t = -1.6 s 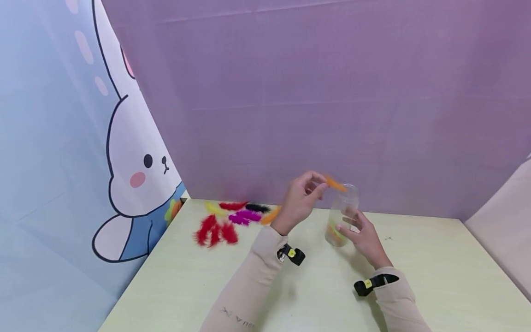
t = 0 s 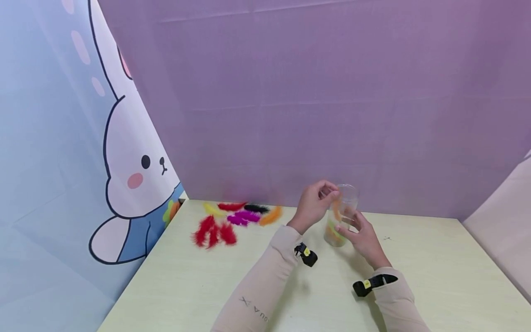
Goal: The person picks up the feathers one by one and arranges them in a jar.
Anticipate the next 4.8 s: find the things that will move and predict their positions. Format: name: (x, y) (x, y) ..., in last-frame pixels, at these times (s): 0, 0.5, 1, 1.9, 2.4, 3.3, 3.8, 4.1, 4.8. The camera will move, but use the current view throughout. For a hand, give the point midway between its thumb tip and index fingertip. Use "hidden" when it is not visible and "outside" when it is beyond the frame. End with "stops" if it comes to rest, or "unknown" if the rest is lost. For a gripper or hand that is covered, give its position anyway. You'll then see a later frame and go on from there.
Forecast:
small orange feather: (337, 211) (333, 224) stops
broad orange feather: (271, 217) (271, 217) (271, 217) (271, 217) (271, 217) (274, 220) (280, 215) (281, 213) (287, 207)
left hand: (338, 192) (331, 195) (315, 208) (266, 224) (260, 226) (260, 231) (264, 220) (268, 214) (273, 208)

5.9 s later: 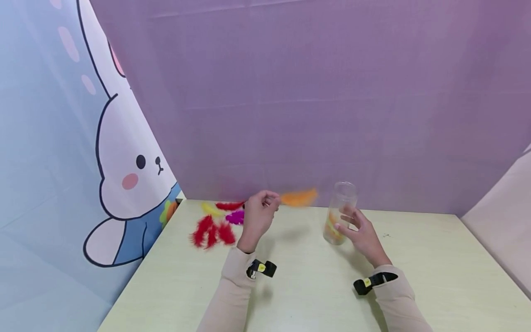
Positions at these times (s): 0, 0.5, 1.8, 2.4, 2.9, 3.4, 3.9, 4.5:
broad orange feather: (299, 198) (304, 199) (323, 189) (331, 188) (335, 188) (341, 189) (344, 190) (342, 193)
left hand: (279, 199) (283, 197) (300, 183) (309, 181) (316, 179) (325, 177) (332, 178) (332, 178)

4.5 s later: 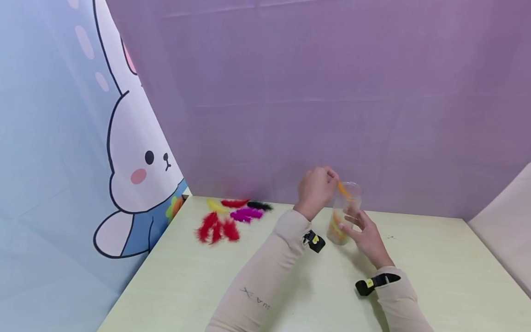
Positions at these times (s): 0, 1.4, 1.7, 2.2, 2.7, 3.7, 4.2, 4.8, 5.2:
broad orange feather: (346, 195) (341, 201) (339, 213) (338, 221) stops
left hand: (336, 179) (340, 186) (341, 187) (330, 192) (313, 215) (243, 231) (236, 238) stops

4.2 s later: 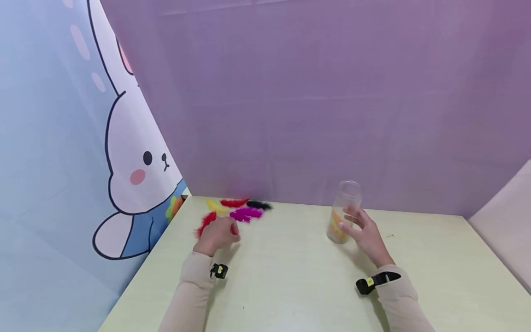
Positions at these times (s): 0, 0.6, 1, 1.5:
left hand: (236, 237) (237, 240) (236, 238) (242, 227)

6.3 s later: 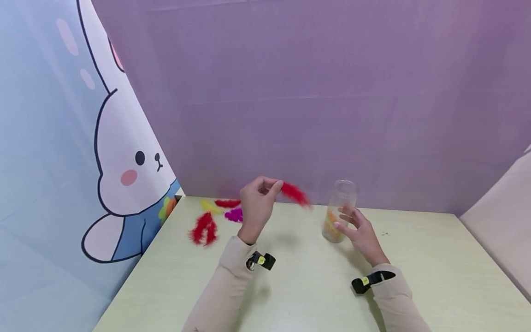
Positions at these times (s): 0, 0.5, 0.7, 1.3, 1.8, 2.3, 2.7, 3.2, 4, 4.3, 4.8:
red feather: (295, 195) (308, 185) (313, 183) (328, 181) (335, 182) (341, 185) (341, 189) (344, 192) (345, 199) (344, 201) (344, 203)
left hand: (280, 183) (291, 176) (296, 173) (309, 172) (320, 175) (329, 177) (332, 179) (337, 181) stops

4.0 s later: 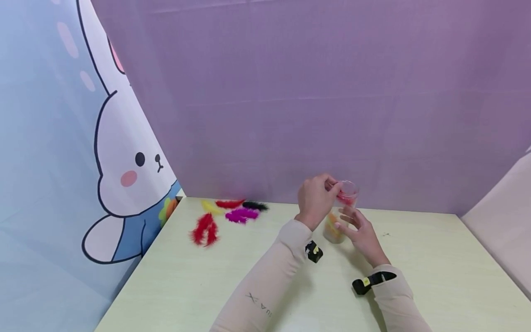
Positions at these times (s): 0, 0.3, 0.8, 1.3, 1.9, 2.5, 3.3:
red feather: (346, 199) (345, 202) (345, 204) (341, 218) stops
left hand: (339, 185) (338, 184) (339, 184) (337, 184) (322, 194) (286, 213) (244, 217)

